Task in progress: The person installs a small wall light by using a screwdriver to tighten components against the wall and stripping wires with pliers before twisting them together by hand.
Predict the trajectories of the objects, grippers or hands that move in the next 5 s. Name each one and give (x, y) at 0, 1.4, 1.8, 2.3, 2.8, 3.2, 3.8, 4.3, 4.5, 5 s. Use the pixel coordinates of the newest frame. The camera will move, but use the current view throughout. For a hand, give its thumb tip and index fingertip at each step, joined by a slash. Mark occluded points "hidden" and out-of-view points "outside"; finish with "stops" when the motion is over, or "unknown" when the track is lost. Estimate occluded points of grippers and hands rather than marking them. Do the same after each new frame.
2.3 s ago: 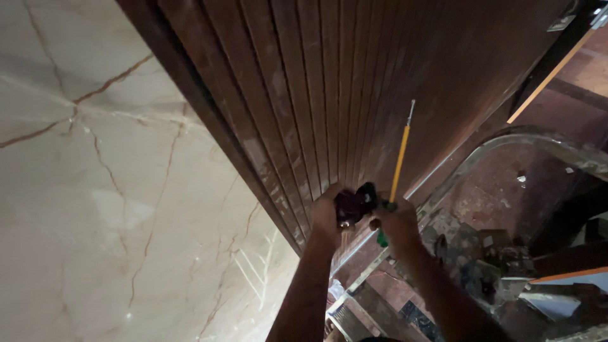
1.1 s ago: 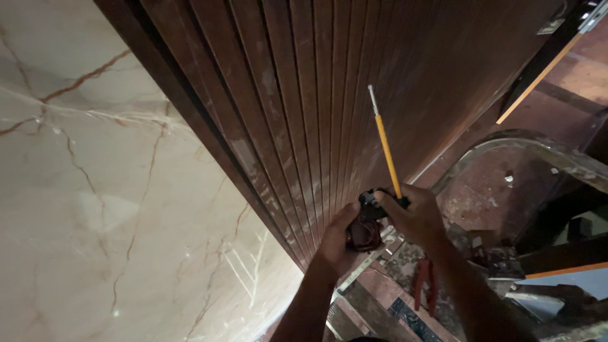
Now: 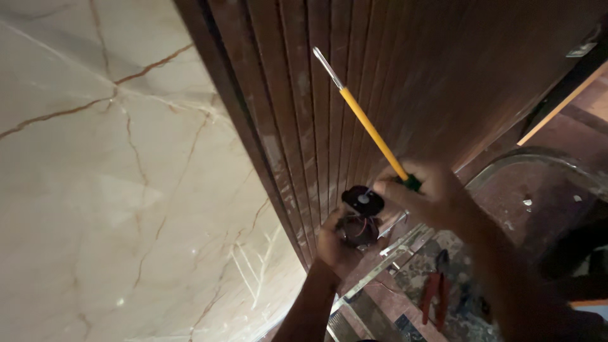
yellow screwdriver with green handle: (382, 144) (357, 93) (389, 116) (380, 106) (485, 238) (458, 287) (458, 277) stops
red-handled pliers: (437, 285) (437, 285) (437, 285) (437, 285) (437, 285) (437, 285) (447, 273) (448, 273) (446, 273) (427, 271)
small black wall light with wires: (359, 224) (340, 206) (340, 206) (375, 221) (355, 226) (370, 216) (366, 219) (371, 234) (371, 235) (355, 223)
left hand: (339, 206)/(364, 204) (355, 158)/(357, 154) (360, 155)/(360, 154) (379, 160)/(385, 162) (374, 164)/(380, 163) (374, 162)/(377, 160) (372, 163)/(373, 166) (377, 179)/(382, 179) (377, 178)/(379, 177) (370, 161)/(373, 162)
right hand: (382, 188)/(380, 188) (364, 153)/(361, 143) (400, 168)/(405, 164) (395, 160)/(394, 150) (481, 258)/(481, 260) (448, 287)/(447, 294) (433, 281)/(442, 279) (430, 277)/(437, 275) (428, 276)/(435, 280) (416, 282)/(410, 269)

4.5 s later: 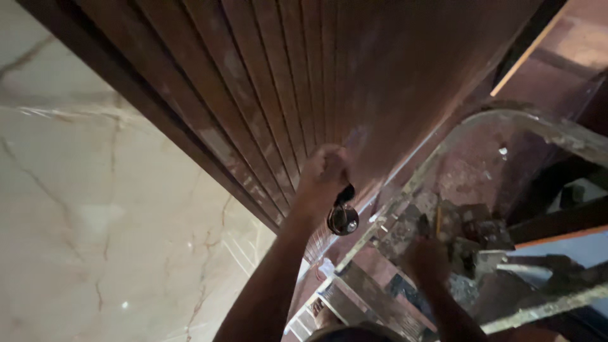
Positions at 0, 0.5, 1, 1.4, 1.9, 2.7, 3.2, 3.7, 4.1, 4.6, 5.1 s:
red-handled pliers: (424, 239) (401, 248) (364, 165) (353, 151) (352, 146) (353, 142) (347, 140) (347, 147) (350, 141) (347, 151) (357, 155)
small black wall light with wires: (343, 217) (322, 209) (313, 216) (303, 224) (293, 221) (279, 216) (299, 214) (303, 209) (274, 223) (309, 220) (294, 205)
left hand: (342, 157)/(345, 154) (330, 142)/(333, 141) (320, 125)/(317, 122) (310, 123)/(311, 114) (308, 126)/(311, 116) (310, 116)/(320, 113) (303, 113)/(312, 114) (301, 122)/(316, 124) (302, 129)/(313, 132) (310, 130)/(319, 131) (295, 114)/(304, 103)
right hand: (409, 242)/(416, 244) (393, 255)/(387, 242) (359, 190)/(363, 183) (346, 167)/(346, 181) (349, 163)/(358, 179) (346, 151)/(349, 177) (341, 153)/(346, 166) (344, 160)/(344, 173) (345, 156)/(343, 148) (344, 159)/(338, 173) (353, 165)/(345, 162)

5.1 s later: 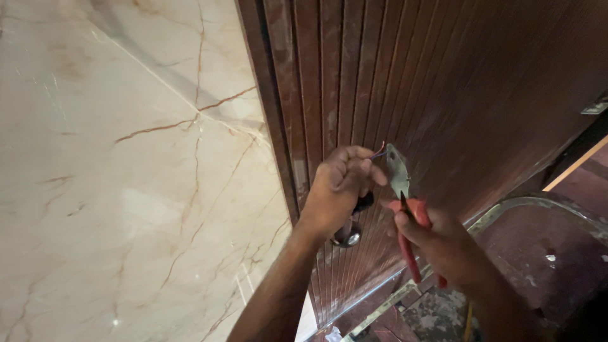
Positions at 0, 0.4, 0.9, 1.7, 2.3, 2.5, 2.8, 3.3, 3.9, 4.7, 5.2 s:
red-handled pliers: (406, 206) (431, 159) (430, 153) (434, 142) (428, 159) (425, 171) (428, 167) (427, 170) (422, 168) (451, 141) (430, 145)
small black wall light with wires: (349, 233) (361, 243) (360, 233) (365, 226) (372, 224) (370, 204) (359, 209) (376, 215) (377, 220) (379, 198) (365, 226)
left hand: (366, 161)/(373, 156) (379, 164)/(380, 165) (383, 165)/(380, 166) (388, 170)/(388, 168) (381, 146)/(389, 151) (380, 139)/(388, 141) (385, 137)/(393, 141) (396, 142)/(403, 148) (413, 155)/(372, 165) (376, 113)/(381, 126) (396, 119)/(400, 147)
right hand: (401, 213)/(391, 213) (401, 171)/(400, 171) (401, 162)/(398, 164) (405, 148)/(407, 152) (410, 160)/(406, 156) (418, 190)/(415, 185) (421, 189)/(419, 182) (419, 185)/(428, 195) (411, 183)/(418, 198) (441, 162)/(434, 144) (427, 170)/(428, 159)

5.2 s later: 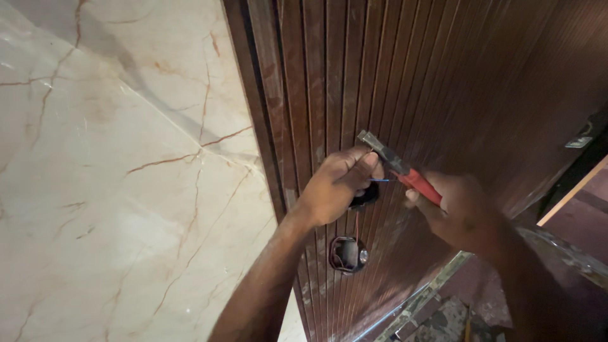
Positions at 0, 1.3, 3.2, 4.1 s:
red-handled pliers: (409, 177) (443, 109) (565, 240) hidden
small black wall light with wires: (349, 251) (372, 187) hidden (394, 171)
left hand: (373, 154)/(379, 178) (391, 87)/(354, 113) unknown
right hand: (406, 199)/(408, 189) (429, 117)/(408, 123) (557, 226)/(569, 227) (485, 120)/(504, 96)

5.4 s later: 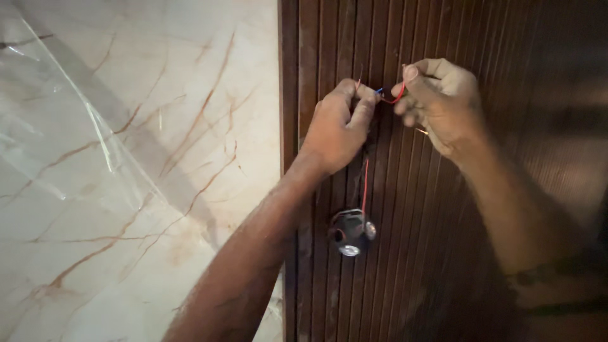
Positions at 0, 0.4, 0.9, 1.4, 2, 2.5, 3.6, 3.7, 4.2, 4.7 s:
small black wall light with wires: (351, 231) (372, 224) (376, 231) (358, 234) (363, 234) (374, 239) (370, 252) (366, 253) (368, 242) (364, 243)
left hand: (370, 96)/(369, 98) (371, 91)/(368, 96) (375, 98)/(372, 104) (384, 88)/(381, 97) (398, 95)/(401, 91) (396, 91)/(401, 99) (398, 100)/(396, 109) (396, 102)/(394, 110) (397, 105)/(393, 104) (395, 106)/(398, 98)
right hand: (407, 70)/(404, 70) (388, 88)/(390, 79) (390, 97)/(383, 92) (396, 96)/(389, 93) (403, 103)/(392, 106) (405, 105)/(392, 104) (405, 110)/(400, 105) (406, 109)/(397, 108) (400, 104)/(396, 114) (398, 105)/(393, 114)

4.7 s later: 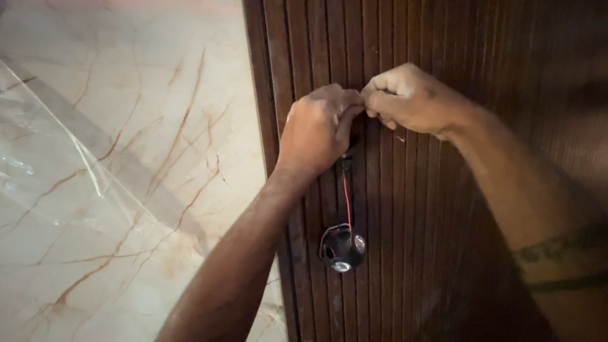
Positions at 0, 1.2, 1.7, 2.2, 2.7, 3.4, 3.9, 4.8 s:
small black wall light with wires: (342, 246) (345, 247) (353, 236) (331, 249) (358, 234) (355, 234) (330, 246) (335, 276)
left hand: (357, 106)/(359, 98) (353, 97)/(355, 95) (356, 100)/(359, 97) (357, 101)/(357, 99) (357, 94)/(354, 95) (357, 90)/(354, 91) (360, 95)/(355, 94) (360, 133)/(358, 134)
right hand: (367, 104)/(365, 113) (362, 108)/(365, 100) (371, 100)/(365, 102) (370, 106)/(373, 106) (362, 103)/(368, 91) (369, 102)/(376, 92) (371, 102)/(369, 106) (370, 120)/(370, 113)

